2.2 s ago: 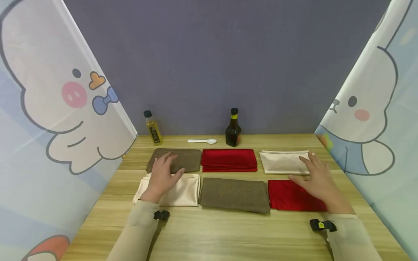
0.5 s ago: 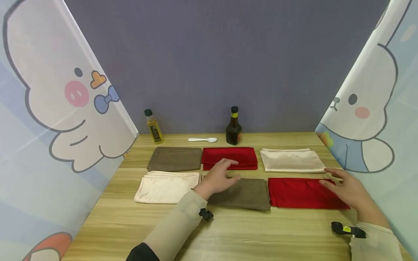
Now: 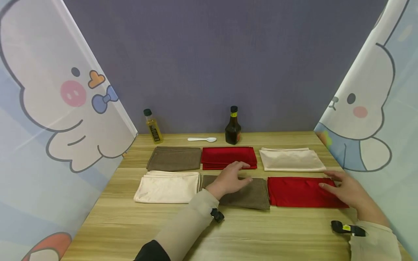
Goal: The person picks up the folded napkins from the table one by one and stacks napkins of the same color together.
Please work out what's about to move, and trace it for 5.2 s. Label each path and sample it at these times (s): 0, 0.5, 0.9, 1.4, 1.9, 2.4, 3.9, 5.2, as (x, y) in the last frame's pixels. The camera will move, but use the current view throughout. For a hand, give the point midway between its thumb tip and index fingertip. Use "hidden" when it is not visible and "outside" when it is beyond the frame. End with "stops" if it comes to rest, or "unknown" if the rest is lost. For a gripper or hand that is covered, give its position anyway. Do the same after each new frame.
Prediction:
folded red napkin: (304, 192) (304, 192) (304, 192) (304, 192) (304, 192) (305, 192) (306, 188) (309, 180)
left hand: (253, 175) (265, 179) (272, 182) (276, 184) (276, 185) (276, 187) (278, 181) (283, 170)
right hand: (328, 182) (328, 184) (329, 185) (333, 184) (334, 186) (336, 188) (336, 186) (342, 171)

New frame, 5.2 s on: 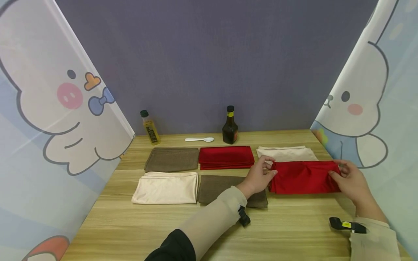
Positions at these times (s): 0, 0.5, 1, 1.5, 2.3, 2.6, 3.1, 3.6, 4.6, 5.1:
folded red napkin: (305, 178) (303, 176) (299, 175) (292, 173) (276, 167) (269, 165) (258, 157) (249, 148) (234, 141) (230, 144)
left hand: (279, 168) (276, 167) (270, 167) (266, 166) (251, 163) (243, 161) (233, 156) (221, 148) (206, 140) (204, 144)
right hand: (338, 168) (335, 166) (333, 165) (327, 167) (306, 165) (298, 164) (287, 155) (279, 145) (263, 138) (258, 142)

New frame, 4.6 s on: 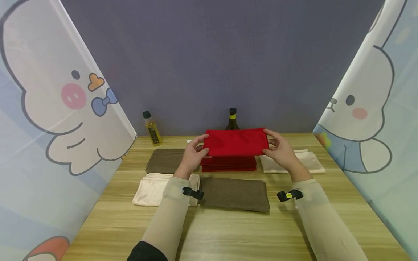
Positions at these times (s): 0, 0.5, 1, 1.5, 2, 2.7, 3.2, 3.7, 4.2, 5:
folded red napkin: (236, 143) (232, 146) (230, 151) (230, 154) (230, 157) stops
left hand: (208, 142) (206, 145) (206, 149) (206, 152) (205, 154) (205, 156) (205, 156) (206, 157) (207, 157) (206, 164)
right hand: (265, 141) (260, 145) (257, 149) (256, 152) (255, 156) (256, 156) (256, 157) (256, 158) (255, 158) (261, 163)

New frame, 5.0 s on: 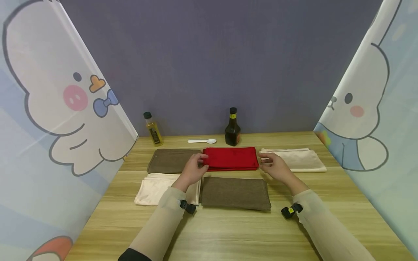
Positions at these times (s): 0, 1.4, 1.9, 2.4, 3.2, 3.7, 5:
left hand: (207, 163) (206, 182) (208, 184) (208, 188) (209, 190) (207, 184) (206, 177)
right hand: (261, 162) (263, 181) (262, 187) (263, 190) (264, 191) (264, 188) (261, 178)

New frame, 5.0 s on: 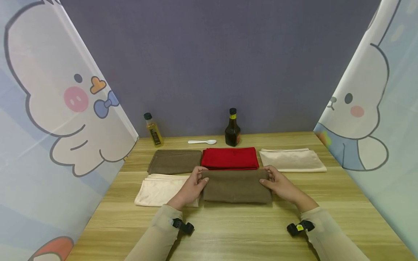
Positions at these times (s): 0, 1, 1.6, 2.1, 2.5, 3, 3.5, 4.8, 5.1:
folded brown napkin: (236, 186) (235, 180) (230, 176) (223, 168) (217, 162) (207, 157) (199, 156) (184, 155) (182, 156)
left hand: (207, 177) (209, 178) (204, 174) (197, 168) (188, 162) (177, 159) (169, 158) (153, 158) (151, 159)
right hand: (261, 178) (260, 176) (255, 175) (250, 169) (242, 164) (232, 160) (224, 159) (207, 156) (203, 157)

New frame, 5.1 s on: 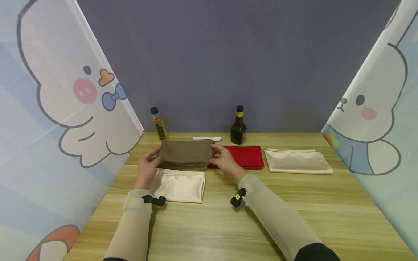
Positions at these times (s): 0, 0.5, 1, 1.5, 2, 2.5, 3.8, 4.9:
left hand: (156, 154) (154, 155) (151, 155) (151, 157) (152, 158) (152, 158) (149, 158) (144, 170)
right hand: (209, 154) (205, 155) (201, 155) (200, 155) (200, 158) (201, 159) (202, 160) (203, 179)

